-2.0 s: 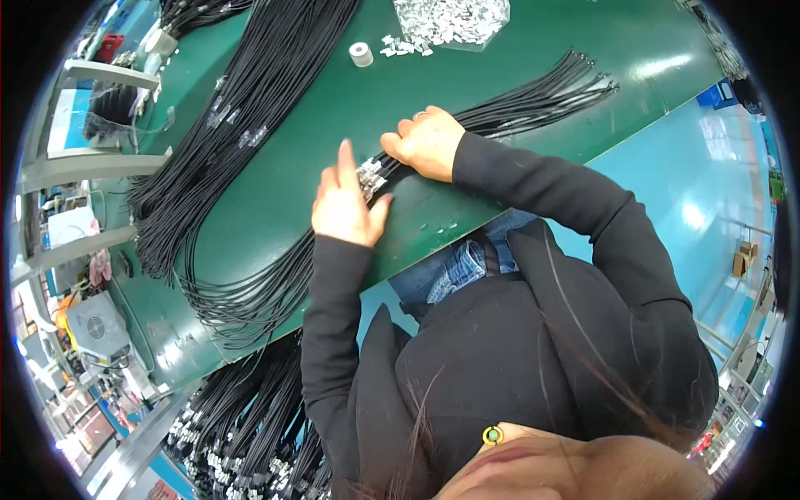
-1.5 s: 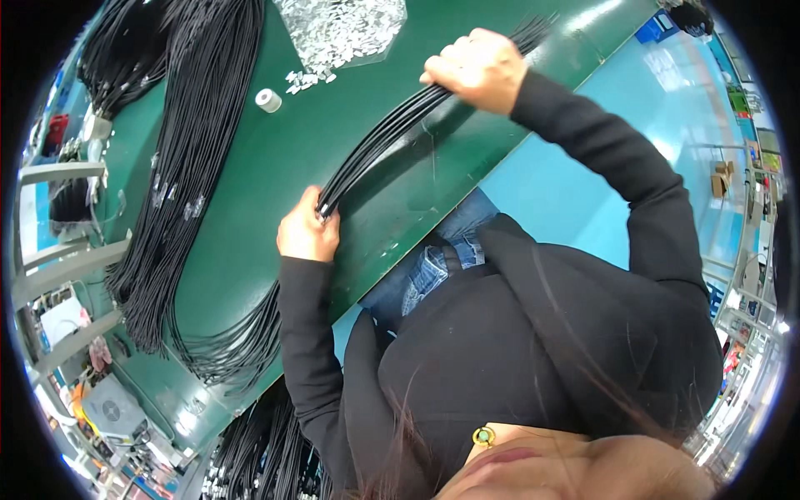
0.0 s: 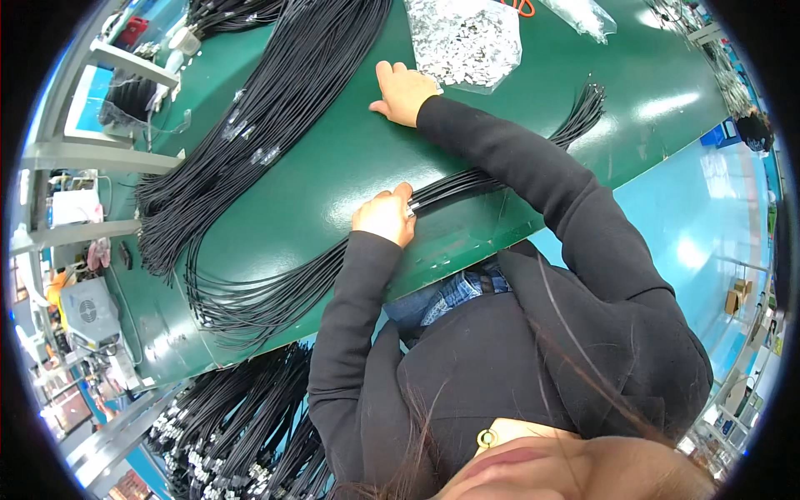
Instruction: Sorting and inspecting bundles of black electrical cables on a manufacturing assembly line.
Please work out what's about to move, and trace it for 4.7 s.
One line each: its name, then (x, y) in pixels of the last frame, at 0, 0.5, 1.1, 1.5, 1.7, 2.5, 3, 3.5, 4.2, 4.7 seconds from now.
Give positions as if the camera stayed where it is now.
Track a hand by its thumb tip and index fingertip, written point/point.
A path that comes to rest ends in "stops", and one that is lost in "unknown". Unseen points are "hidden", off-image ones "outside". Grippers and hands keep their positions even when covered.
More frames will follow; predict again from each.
black cable bundle with white labels: (410, 204) (393, 197) (383, 204) (381, 203) (381, 204) (390, 215) (407, 216) (397, 207) (406, 216) (403, 210)
small roll of clear tape: hidden (440, 195) (429, 223) (430, 227) (436, 235) (437, 223) (441, 227) (440, 225) (417, 186) (417, 193)
left hand: (407, 216)/(403, 198) (397, 205)/(389, 193) (411, 217)/(405, 214) (402, 215)/(397, 214) (402, 216)/(397, 216) (409, 226)/(406, 205) (422, 232)/(418, 206) (409, 218)/(406, 201) (423, 225)/(413, 224) (422, 224)/(413, 226)
right hand: (381, 105)/(380, 73) (446, 208)/(431, 146) (428, 235)/(430, 186) (422, 235)/(422, 204) (425, 223)/(420, 225) (426, 210)/(415, 209) (429, 205)/(419, 208) (432, 223)/(425, 213) (442, 210)/(433, 177) (421, 206)/(408, 187)

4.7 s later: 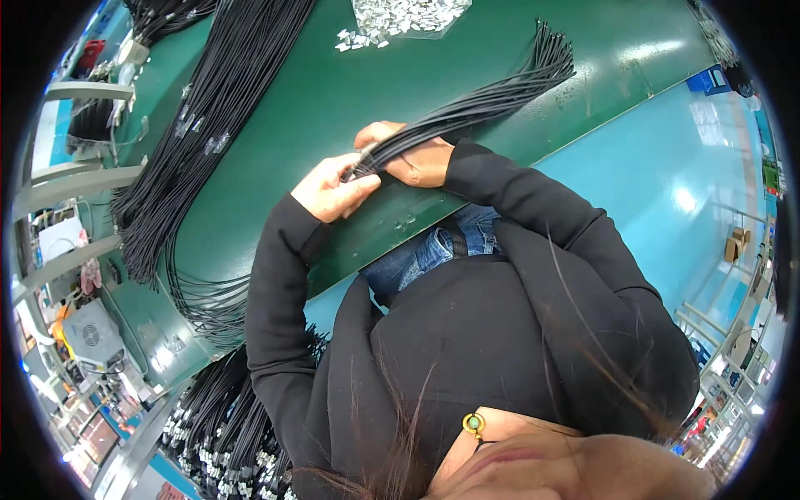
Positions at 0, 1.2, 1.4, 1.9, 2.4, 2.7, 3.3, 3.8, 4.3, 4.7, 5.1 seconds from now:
black cable bundle with white labels: (356, 170) (360, 180) (360, 183) (351, 162) (353, 171) (350, 164) (358, 159) (352, 161) (365, 162) (363, 147) (379, 145)
small roll of clear tape: (370, 150) (373, 147) (372, 148) (391, 173) (377, 145) (388, 174) (380, 155) (383, 166) (393, 195) (443, 154) (488, 119)
left hand: (378, 182)/(370, 185) (383, 191)/(379, 192) (382, 192)/(378, 194) (363, 165)/(354, 160) (371, 175)/(362, 173) (365, 168)/(356, 164) (361, 162)/(350, 156) (367, 169)/(353, 167) (378, 169)/(360, 148) (377, 148)/(347, 152) (394, 146)/(361, 149)
right hand: (378, 163)/(363, 145) (380, 164)/(358, 128) (378, 167)/(365, 143) (367, 176)/(373, 185) (388, 152)/(374, 137) (379, 168)/(377, 174) (390, 178)/(383, 194) (378, 159)/(371, 161) (382, 174)/(385, 191) (368, 260)/(378, 254) (498, 99)/(486, 113)

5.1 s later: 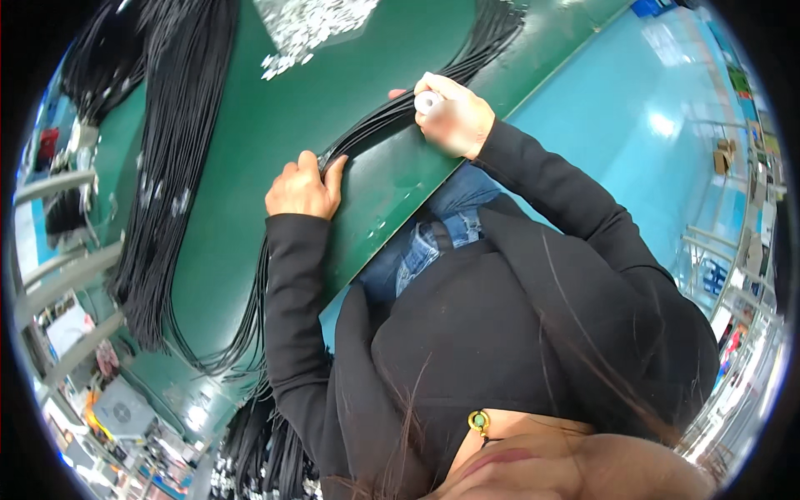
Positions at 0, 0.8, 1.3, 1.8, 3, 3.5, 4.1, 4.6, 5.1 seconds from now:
black cable bundle with white labels: (325, 162) (349, 108) (349, 108) (341, 116) (361, 114) (375, 115) (364, 114) (391, 119) (353, 90)
small roll of clear tape: (428, 102) (397, 150) (386, 166) (383, 177) (309, 132) (313, 130) (318, 128) (348, 133) (349, 151)
left hand: (344, 157)/(313, 170) (391, 145)/(387, 147) (369, 160)/(365, 164) (317, 172)/(289, 153) (325, 166)/(315, 155) (349, 179)/(347, 186) (330, 167)/(318, 164) (358, 182)/(357, 187) (332, 156)/(331, 161)
right hand: (431, 79)/(423, 97) (388, 133)/(380, 124) (388, 169)/(392, 178) (367, 161)/(366, 177) (357, 163)/(329, 166) (341, 157)/(328, 137) (358, 171)/(347, 176) (353, 142)/(324, 111) (343, 169)/(353, 160)

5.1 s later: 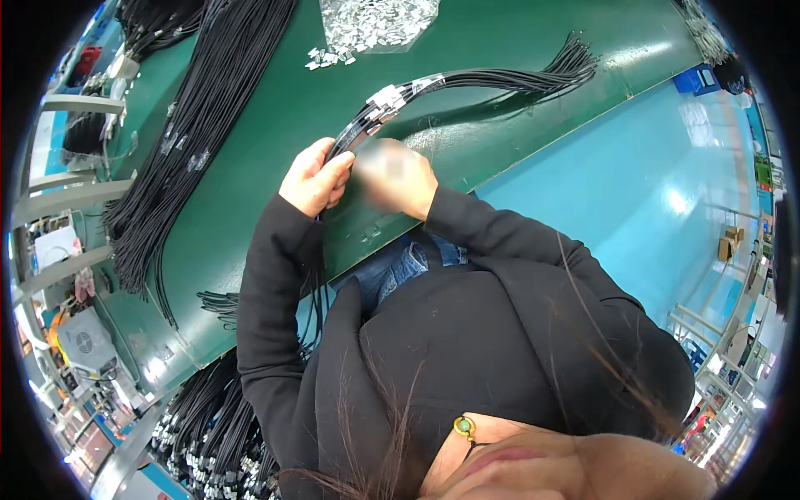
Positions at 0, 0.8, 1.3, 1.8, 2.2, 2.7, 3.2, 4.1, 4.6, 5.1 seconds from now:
black cable bundle with white labels: (386, 101) (406, 111) (399, 109) (402, 109) (384, 105) (394, 124) (404, 134) (408, 123) (317, 90) outside
small roll of clear tape: (368, 156) (380, 161) hidden hidden hidden (364, 184) (355, 138) (341, 67) stops
left hand: (351, 156)/(349, 160) (363, 159)/(347, 151) (363, 153)/(343, 145) (361, 156)/(348, 120) (345, 153)/(336, 124) (349, 159)/(347, 130) (360, 164)/(343, 162) (387, 146)/(359, 144) (252, 275)/(225, 261) unknown
right hand: (358, 171)/(369, 166) (358, 166)/(382, 151) (327, 113)/(344, 104) (380, 155)/(373, 143) (355, 154)/(354, 156) (351, 165)/(360, 188) (306, 194)/(326, 196) (448, 131)/(448, 112) (457, 120)/(453, 94) (257, 393)/(240, 384)

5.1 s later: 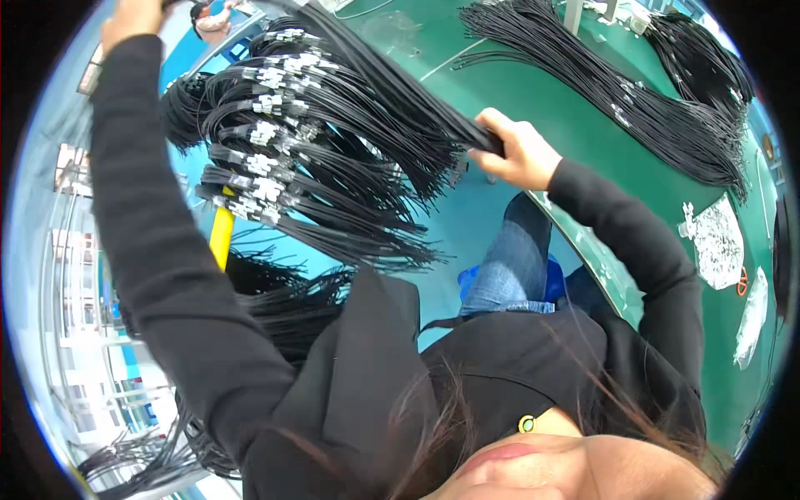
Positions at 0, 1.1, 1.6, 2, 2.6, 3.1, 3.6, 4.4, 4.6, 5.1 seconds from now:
black cable bundle with white labels: (281, 4) (286, 82) (282, 83) hidden hidden hidden hidden hidden hidden hidden
black cable bundle with clear wrap: hidden hidden hidden hidden (627, 78) (620, 51) (639, 105) (622, 222) (616, 217) (632, 225)
right hand: (478, 161)/(483, 143) (411, 137)/(413, 129) (411, 136)/(413, 126) (505, 147)/(507, 145) (653, 163)/(655, 164) (664, 120)/(680, 101) (754, 152)/(762, 152) (637, 243)/(647, 229) (622, 229)/(629, 223) (639, 218)/(637, 222)

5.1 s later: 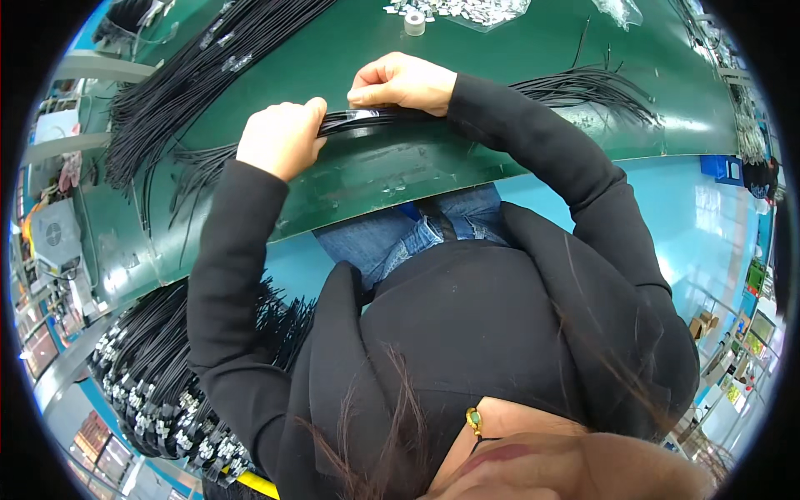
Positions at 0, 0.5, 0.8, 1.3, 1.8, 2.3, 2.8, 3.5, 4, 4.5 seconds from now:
black cable bundle with clear wrap: (361, 117) (353, 98) (357, 95) (344, 129) (328, 122) (337, 132) (323, 145) (342, 157) (356, 173) (354, 185)
left hand: (316, 132)/(307, 118) (324, 129)/(311, 124) (317, 101)/(296, 102) (322, 171)/(305, 166) (315, 166)/(299, 163) (294, 124)/(288, 111) (279, 128)/(276, 124) (298, 176)/(292, 164) (314, 172)/(305, 168) (309, 180)/(304, 172)
right hand: (354, 109)/(360, 110) (381, 107)/(384, 90) (387, 105)/(389, 110) (371, 134)/(365, 117) (376, 213)/(361, 210) (331, 122)/(343, 132) (333, 116)/(334, 107) (328, 132)/(346, 150) (341, 152)/(355, 173) (328, 180)/(343, 189)

